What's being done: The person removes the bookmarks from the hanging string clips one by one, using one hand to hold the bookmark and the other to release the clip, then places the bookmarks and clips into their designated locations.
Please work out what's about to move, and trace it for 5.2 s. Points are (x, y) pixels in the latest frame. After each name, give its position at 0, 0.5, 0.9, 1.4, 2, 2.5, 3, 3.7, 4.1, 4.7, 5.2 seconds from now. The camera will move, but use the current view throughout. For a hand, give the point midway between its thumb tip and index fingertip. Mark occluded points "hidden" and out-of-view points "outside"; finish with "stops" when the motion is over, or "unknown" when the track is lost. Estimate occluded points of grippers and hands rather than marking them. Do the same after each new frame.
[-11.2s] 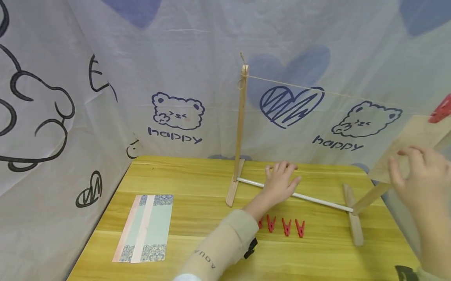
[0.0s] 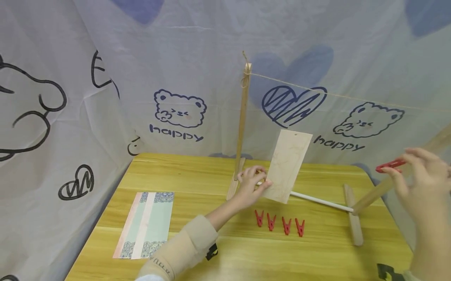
pale wooden bookmark: (288, 166) (272, 170) (257, 171) (241, 173) (230, 177) (219, 181) (205, 187) (190, 195) (183, 201) (174, 209) (168, 215)
red clothespin: (392, 165) (374, 174) (362, 183) (348, 191) (339, 199) (333, 206) (330, 213) (325, 220) (322, 224) (321, 229) (320, 231)
left hand: (266, 181) (254, 184) (243, 185) (230, 189) (220, 193) (211, 196) (199, 201) (185, 209) (177, 214) (166, 219) (160, 224)
right hand: (385, 163) (364, 170) (351, 178) (335, 187) (327, 194) (323, 201) (318, 207) (314, 213) (311, 215) (310, 221) (309, 224)

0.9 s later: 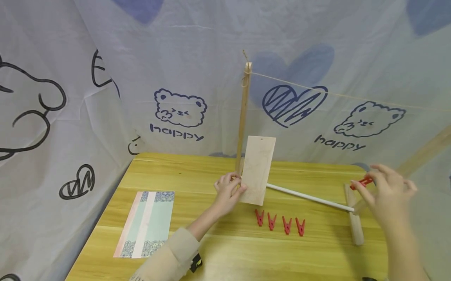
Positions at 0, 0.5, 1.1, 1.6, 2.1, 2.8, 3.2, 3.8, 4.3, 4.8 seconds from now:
pale wooden bookmark: (257, 170) (241, 173) (230, 177) (220, 181) (206, 187) (191, 195) (183, 200) (175, 209) (169, 215) (168, 217)
red clothespin: (362, 183) (348, 191) (340, 199) (334, 206) (330, 212) (325, 220) (323, 224) (322, 228) (320, 231) (319, 232)
left hand: (243, 185) (230, 188) (221, 192) (212, 196) (199, 201) (185, 209) (177, 213) (166, 218) (160, 223) (160, 225)
right hand: (352, 178) (336, 187) (327, 194) (324, 201) (318, 207) (314, 212) (312, 215) (310, 220) stops

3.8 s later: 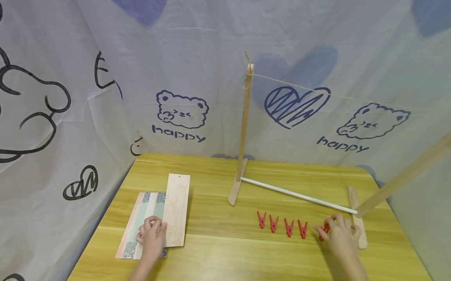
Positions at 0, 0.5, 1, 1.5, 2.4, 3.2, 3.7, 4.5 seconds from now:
pale wooden bookmark: (176, 210) (170, 216) (169, 218) (166, 221) (167, 225) stops
left hand: (168, 220) (162, 224) (161, 226) (158, 228) (157, 231) stops

